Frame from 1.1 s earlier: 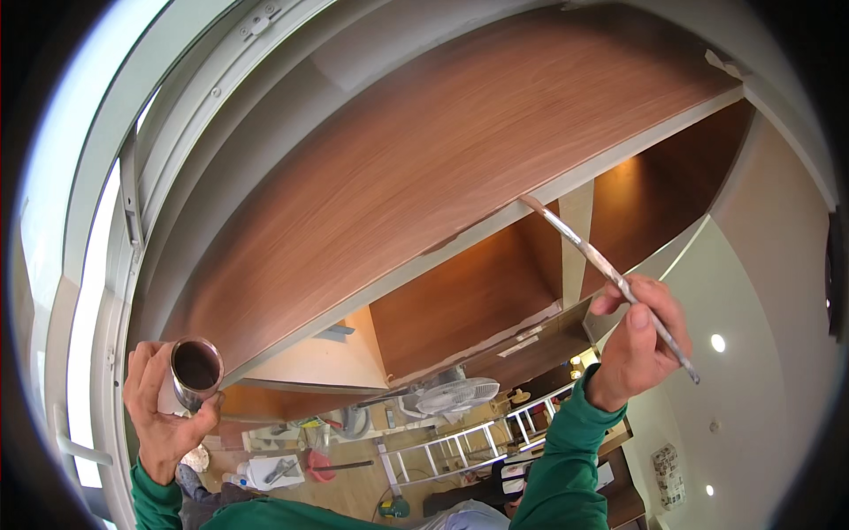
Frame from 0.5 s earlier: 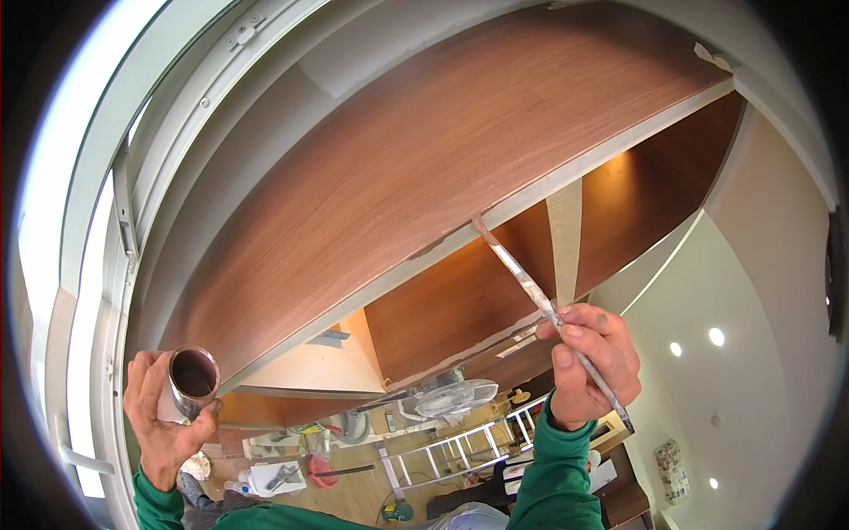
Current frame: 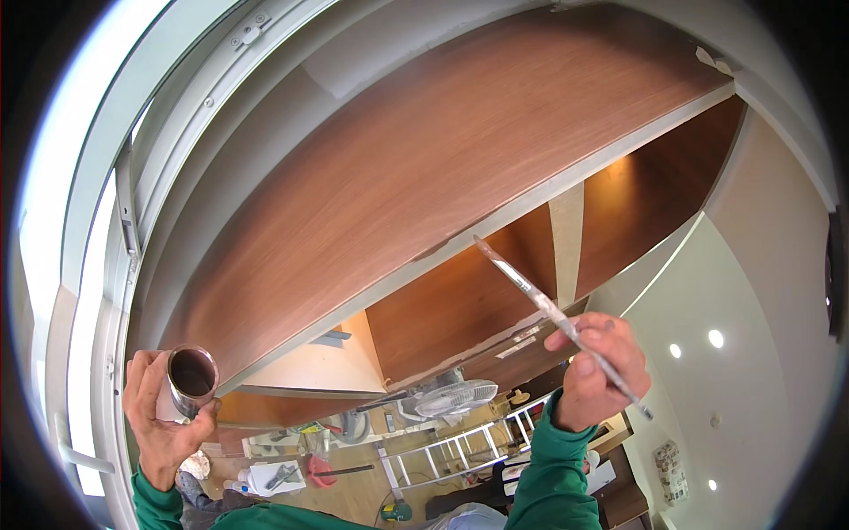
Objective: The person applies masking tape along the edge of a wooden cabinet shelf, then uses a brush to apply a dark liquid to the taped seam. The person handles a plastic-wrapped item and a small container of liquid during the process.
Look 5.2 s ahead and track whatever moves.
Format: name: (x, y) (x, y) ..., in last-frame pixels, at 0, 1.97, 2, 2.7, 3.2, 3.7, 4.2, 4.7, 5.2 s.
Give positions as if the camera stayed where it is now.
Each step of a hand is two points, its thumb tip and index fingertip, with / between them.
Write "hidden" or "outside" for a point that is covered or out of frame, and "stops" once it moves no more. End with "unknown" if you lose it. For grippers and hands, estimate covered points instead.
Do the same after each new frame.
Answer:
thin long-handled paintbrush: (558, 318) (611, 271) (610, 282) (515, 316) (402, 410) (378, 422) (391, 432) (347, 422) (384, 433)
small metal can of brown stain: (190, 382) (189, 384) (190, 385) (214, 401) (247, 396) (240, 401) (246, 405) (264, 410) (264, 407)
left hand: (201, 410)/(173, 354) (198, 415)/(169, 360) (200, 415)/(170, 360) (227, 427)/(204, 379) (255, 430)/(231, 372) (245, 430)/(229, 375) (247, 434)/(235, 378) (267, 440)/(256, 385) (266, 432)/(256, 387)
right hand: (573, 354)/(580, 325) (639, 313)/(643, 278) (633, 331)/(636, 296) (525, 349)/(530, 325) (452, 412)/(433, 397) (395, 431)/(383, 418) (414, 441)/(403, 426) (324, 422)/(316, 413) (391, 438)/(382, 426)

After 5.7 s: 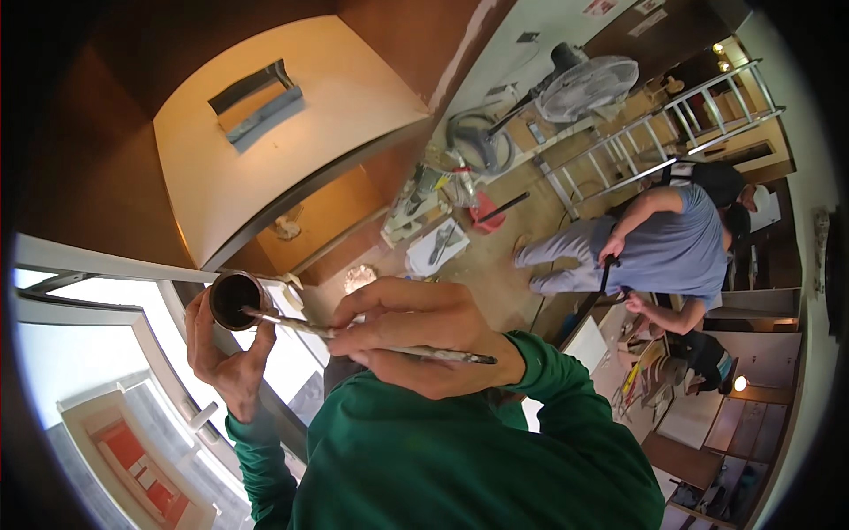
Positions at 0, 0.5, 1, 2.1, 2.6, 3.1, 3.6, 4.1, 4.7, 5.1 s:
thin long-handled paintbrush: (361, 338) (437, 328) (489, 334) (499, 322) (507, 319) (590, 368) (608, 348) (609, 312) (601, 275) (605, 256)
small metal can of brown stain: (236, 302) (322, 308) (427, 320) (311, 221) (322, 223) (322, 223) hidden hidden hidden hidden
left hand: (262, 311)/(221, 288) (335, 317)/(306, 290) (430, 325)/(418, 311) (323, 222)/(305, 217) (309, 248)/(291, 241) (528, 423)/(535, 427) (580, 423)/(574, 426) (621, 311)/(619, 306) (617, 277)/(607, 261) (623, 255)/(610, 245)
right hand: (373, 350)/(350, 344) (450, 337)/(436, 322) (501, 339)/(493, 331) (517, 324)/(506, 321) (523, 325)/(513, 319) (590, 374)/(589, 361) (601, 358)/(602, 352) (605, 317)/(604, 313) (597, 277)/(596, 274) (603, 260)/(601, 258)

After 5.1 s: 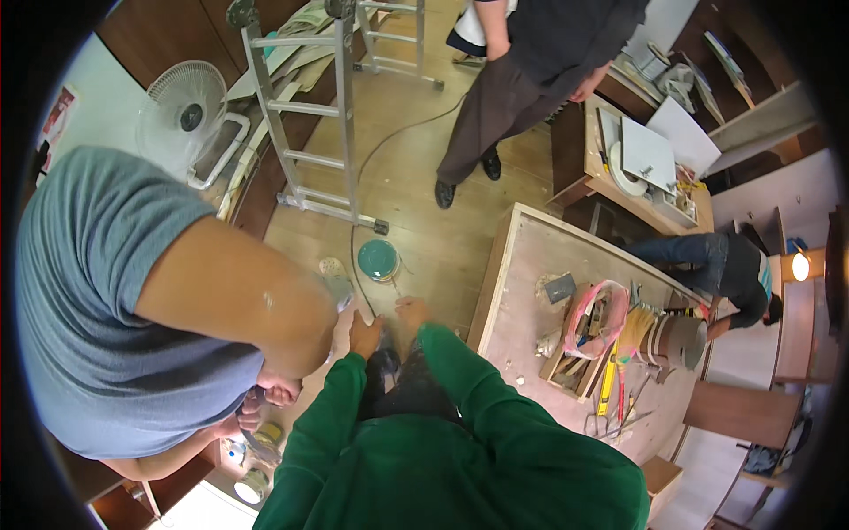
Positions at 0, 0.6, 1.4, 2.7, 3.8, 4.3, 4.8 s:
thin long-handled paintbrush: (399, 295) (401, 223) (412, 111) hidden hidden outside outside
left hand: (383, 317)/(355, 311) (385, 245)/(368, 252) (336, 229)/(330, 227) (399, 30)/(397, 37) outside outside outside
right hand: (395, 310)/(394, 305) (397, 236)/(397, 233) (406, 120)/(406, 121) (446, 14)/(445, 15) outside outside outside

